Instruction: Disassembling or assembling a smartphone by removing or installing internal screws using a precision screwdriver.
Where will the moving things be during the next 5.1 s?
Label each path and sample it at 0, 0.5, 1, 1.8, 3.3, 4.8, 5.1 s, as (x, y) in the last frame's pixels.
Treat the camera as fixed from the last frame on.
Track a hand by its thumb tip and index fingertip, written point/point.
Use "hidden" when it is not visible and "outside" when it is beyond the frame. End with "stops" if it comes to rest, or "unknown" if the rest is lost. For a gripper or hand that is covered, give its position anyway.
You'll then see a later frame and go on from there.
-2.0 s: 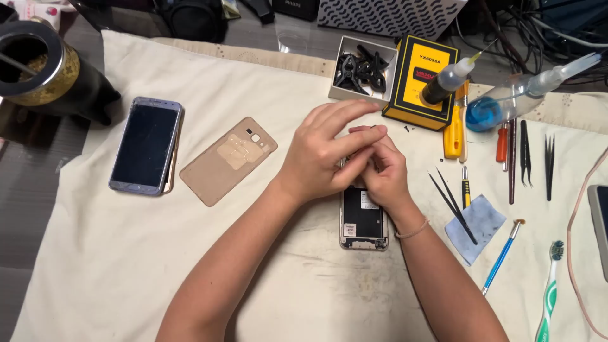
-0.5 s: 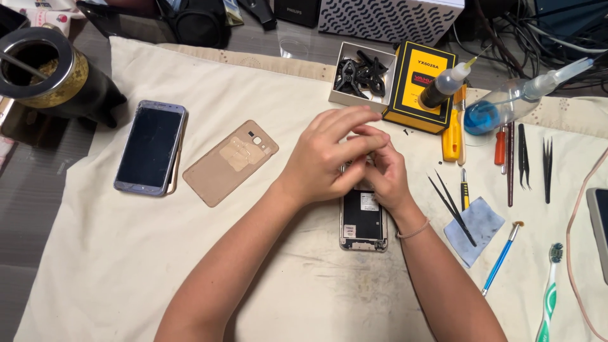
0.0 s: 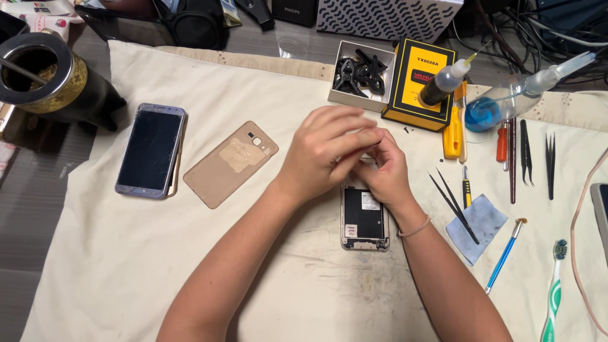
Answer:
left hand: (372, 144)/(381, 139) (368, 139)/(376, 132) (372, 144)/(381, 138) (370, 145)/(379, 139) (363, 186)/(357, 152) (361, 175)/(357, 152) (360, 175)/(358, 157)
right hand: (347, 158)/(354, 140) (357, 154)/(351, 143) (351, 160)/(348, 146) (353, 159)/(352, 154) (404, 129)/(396, 137) (411, 125)/(404, 132) (419, 126)/(406, 134)

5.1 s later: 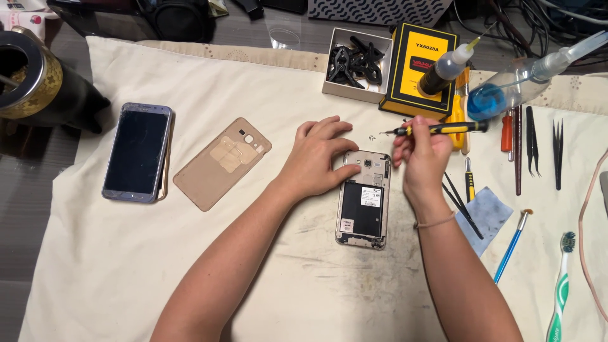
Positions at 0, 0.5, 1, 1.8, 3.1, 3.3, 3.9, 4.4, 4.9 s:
black and yellow precision screwdriver: (438, 128) (412, 135) (411, 136) (410, 138) (411, 145) (412, 143) (413, 142) (411, 141) (416, 139)
left hand: (358, 170)/(356, 151) (360, 153)/(362, 145) (357, 151)/(356, 146) (352, 142)/(352, 140) (349, 143)/(349, 144) (349, 144)/(350, 144) (351, 144)/(352, 144) (351, 145)/(351, 145) (355, 157)/(346, 125)
right hand: (419, 116)/(406, 125) (391, 127)/(378, 136) (389, 127)/(378, 135) (386, 130)/(376, 139) (387, 133)/(378, 140) (392, 131)/(380, 138) (390, 130)/(379, 138) (381, 131)/(378, 139) (391, 127)/(383, 139)

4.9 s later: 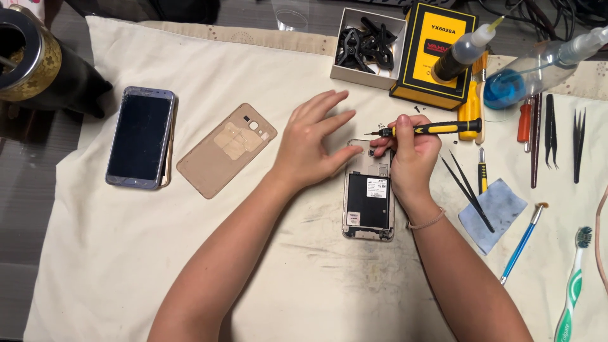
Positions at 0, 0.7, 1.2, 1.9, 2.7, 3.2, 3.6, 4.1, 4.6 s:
black and yellow precision screwdriver: (427, 128) (408, 151) (398, 151) (383, 146) (386, 155) stops
left hand: (363, 147)/(354, 113) (350, 243)/(344, 149) (350, 242)/(344, 149) (369, 148)/(388, 146) (381, 156)/(389, 148) (377, 154)/(385, 147) (380, 154)/(385, 148) (388, 161)/(391, 157) (382, 156)/(383, 151)
right hand: (402, 116)/(392, 128) (377, 156)/(374, 157) (369, 156)/(368, 158) (363, 162)/(366, 169) (363, 161)/(370, 158) (364, 163)/(356, 165) (362, 162)/(357, 156) (357, 164)/(361, 154) (361, 164)/(357, 159)

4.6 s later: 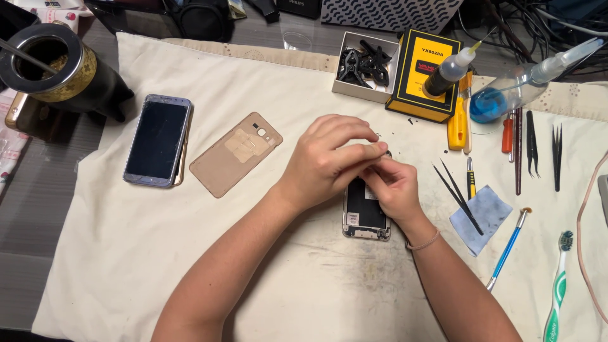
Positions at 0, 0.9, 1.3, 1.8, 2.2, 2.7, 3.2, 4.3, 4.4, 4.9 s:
black and yellow precision screwdriver: (382, 160) (381, 169) (380, 167) (382, 159) (383, 161) (383, 165) (384, 163) (450, 140) stops
left hand: (380, 155)/(382, 151) (384, 161)/(390, 157) (385, 161)/(388, 156) (379, 153)/(382, 150) (380, 156)/(383, 153) (380, 157)/(384, 154) (379, 157)/(383, 152) (364, 180)/(364, 145) stops
right hand: (362, 168)/(358, 164) (358, 169)/(361, 161) (361, 171)/(359, 164) (361, 170)/(360, 164) (362, 171)/(360, 165) (367, 174)/(366, 175) (365, 171)/(361, 174) (430, 137)/(433, 141) (430, 136)/(432, 140) (434, 135)/(437, 137)

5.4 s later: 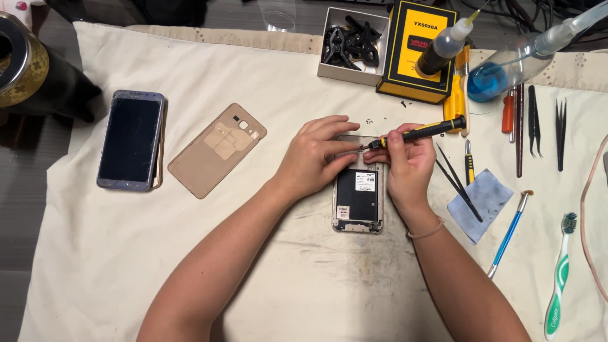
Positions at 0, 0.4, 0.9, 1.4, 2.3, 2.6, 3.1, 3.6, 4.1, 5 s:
black and yellow precision screwdriver: (416, 134) (415, 136) (416, 137) (413, 140) (441, 157) (437, 156) (430, 152) (408, 155) (406, 149) hidden
left hand: (356, 157)/(361, 146) (355, 157)/(359, 149) (354, 152)/(356, 149) (354, 150)/(349, 150) (349, 164)/(343, 135) (349, 171)/(342, 136) (349, 171)/(342, 137) (420, 169)/(429, 138) (422, 159)/(422, 153) (418, 158)/(424, 162)
right hand: (396, 132)/(398, 132) (393, 133)/(397, 133) (394, 135)/(396, 134) (378, 140)/(389, 141) (412, 148)/(420, 153) (407, 151)/(413, 157) (398, 153)/(407, 157) (379, 164)/(387, 158) (396, 165)/(383, 157) (394, 168)/(393, 160)

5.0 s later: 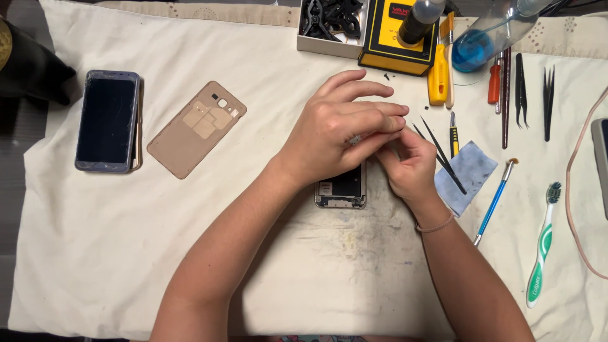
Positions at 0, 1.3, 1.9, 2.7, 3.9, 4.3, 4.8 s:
black and yellow precision screwdriver: hidden hidden hidden hidden (395, 133) (437, 118) (419, 95)
left hand: (390, 125)/(397, 129) (399, 132)/(400, 132) (402, 135)/(400, 132) (404, 138)/(400, 138) (332, 90)/(332, 77) (344, 116)/(339, 112) (344, 117)/(341, 114)
right hand: (375, 141)/(374, 134) (382, 144)/(382, 153) (370, 142)/(372, 134) (376, 142)/(379, 138) (370, 140)/(375, 135) (400, 109)/(415, 116) (399, 84)/(399, 88)

